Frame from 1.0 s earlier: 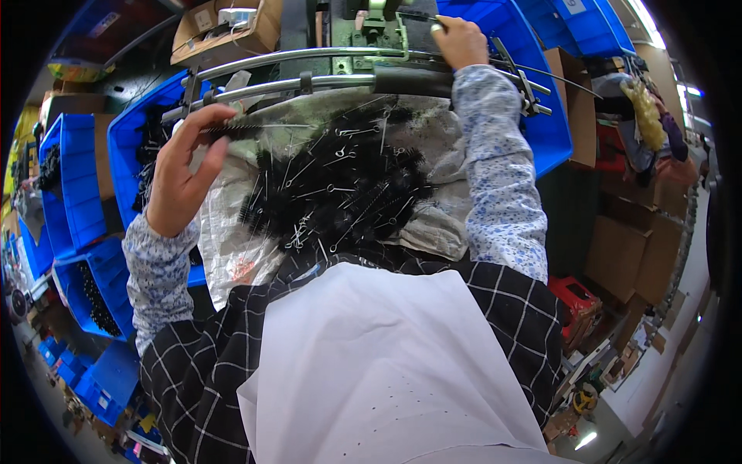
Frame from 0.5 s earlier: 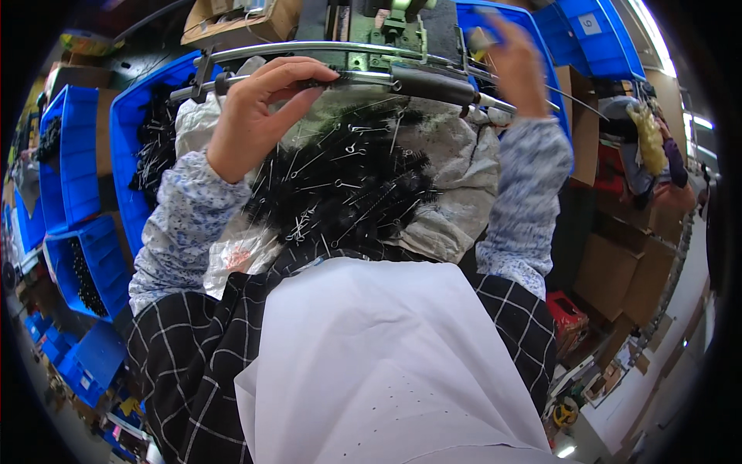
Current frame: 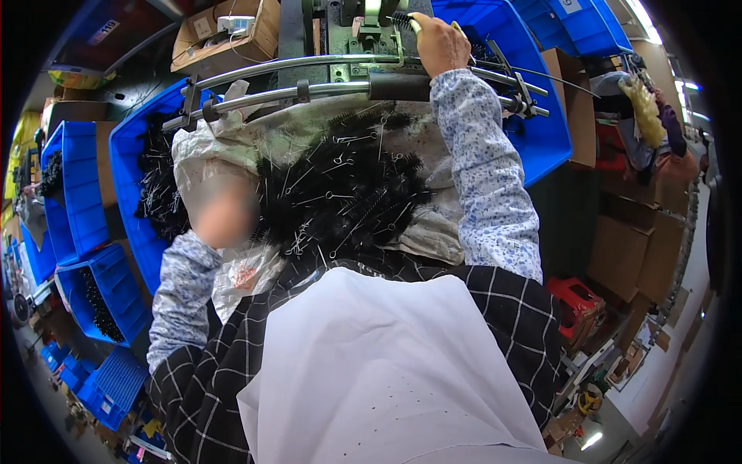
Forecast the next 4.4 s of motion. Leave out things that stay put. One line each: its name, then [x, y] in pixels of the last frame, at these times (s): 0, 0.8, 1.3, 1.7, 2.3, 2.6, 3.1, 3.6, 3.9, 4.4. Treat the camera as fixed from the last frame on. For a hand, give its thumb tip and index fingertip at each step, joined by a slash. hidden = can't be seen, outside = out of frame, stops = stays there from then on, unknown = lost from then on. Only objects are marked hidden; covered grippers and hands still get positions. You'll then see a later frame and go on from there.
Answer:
black bristle brush with wire handle: [406, 22] [403, 21] [402, 21] [377, 21] hidden hidden hidden hidden hidden hidden
black bristle brush with wire handle: hidden [212, 175] [228, 130] [249, 119] [289, 114] [331, 100] [417, 25] [413, 18] [411, 19] [381, 20]
black bristle brush with wire handle: hidden hidden hidden hidden hidden hidden hidden [259, 193] [256, 191] [234, 152]
sliding machine guide with black padded sleeve: [406, 87] [403, 86] [391, 88] [362, 87] [413, 88] [413, 88] [416, 88] [415, 88] [406, 87] [365, 85]
left hand: [249, 208]/[245, 184] [214, 182]/[207, 164] [220, 148]/[211, 123] [226, 135]/[230, 107] [263, 127]/[258, 107] [321, 119]/[311, 95] [280, 223]/[282, 205] [261, 206]/[263, 192] [257, 204]/[260, 188] [221, 162]/[222, 141]
right hand: [421, 26]/[415, 16] [414, 25]/[411, 13] [413, 36]/[420, 19] [390, 33]/[398, 19] [480, 24]/[474, 18] [357, 98]/[350, 76] [428, 29]/[420, 16] [422, 27]/[420, 13] [423, 35]/[432, 17] [394, 33]/[401, 17]

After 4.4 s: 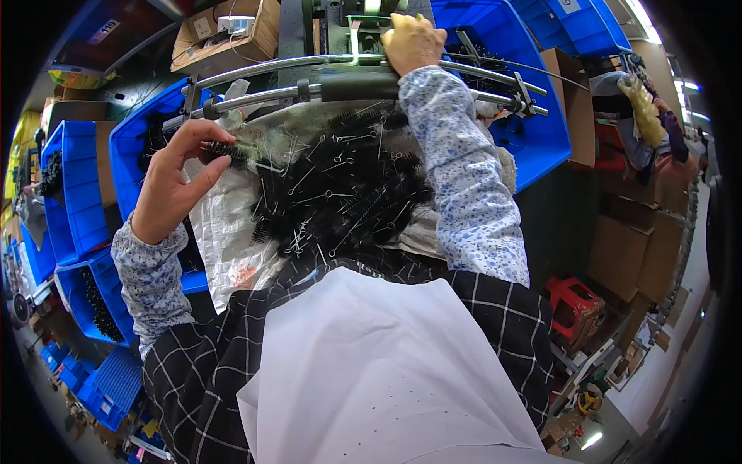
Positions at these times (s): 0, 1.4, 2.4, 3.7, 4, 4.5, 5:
black bristle brush with wire handle: [232, 154] [397, 23] [362, 23] hidden hidden hidden hidden
black bristle brush with wire handle: hidden hidden [247, 134] [170, 194] [198, 323] hidden hidden
sliding machine guide with black padded sleeve: [361, 86] [399, 87] [336, 89] [408, 91] stops
left hand: [220, 164]/[220, 143] [280, 201]/[282, 171] [236, 148]/[227, 122] [146, 208]/[149, 199] [188, 313]/[187, 316] [227, 302]/[228, 307] [198, 260]/[200, 259]
right hand: [388, 34]/[395, 18] [415, 29]/[412, 20] [379, 32]/[385, 24] [392, 65]/[388, 52] [301, 153]/[289, 143] [310, 182]/[302, 177] [335, 160]/[323, 144]

